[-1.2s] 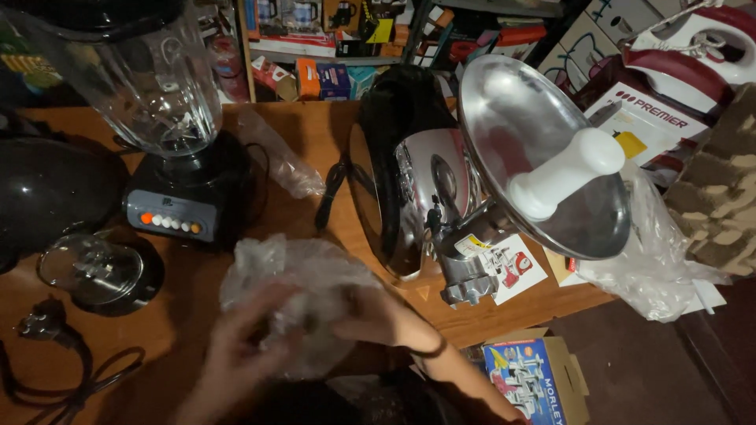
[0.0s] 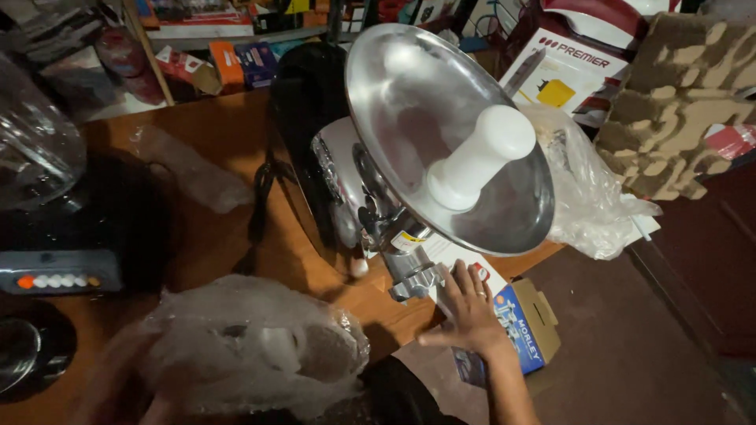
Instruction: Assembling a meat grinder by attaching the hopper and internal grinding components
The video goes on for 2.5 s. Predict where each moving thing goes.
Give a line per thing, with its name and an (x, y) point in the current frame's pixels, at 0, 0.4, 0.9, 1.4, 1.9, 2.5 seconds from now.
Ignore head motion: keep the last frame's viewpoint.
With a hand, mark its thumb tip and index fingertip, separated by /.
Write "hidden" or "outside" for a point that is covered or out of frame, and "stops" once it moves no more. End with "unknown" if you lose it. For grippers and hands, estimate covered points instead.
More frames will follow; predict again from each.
clear plastic bag with grinder parts: (260, 346) (271, 336) (255, 311) (255, 311) (247, 323) (230, 337)
white Morley instruction booklet: (465, 268) (497, 279) (306, 349) (270, 369) (300, 362) hidden
left hand: (202, 380)/(186, 336) (205, 372)/(195, 316) (232, 359)/(227, 299) (225, 367)/(201, 303) (241, 390)/(224, 331) (279, 410)/(288, 355)
right hand: (418, 341)/(443, 266) (529, 320)/(530, 317) (380, 337)/(356, 329) (372, 368)/(323, 353) (398, 348)/(345, 321) (276, 382)/(294, 382)

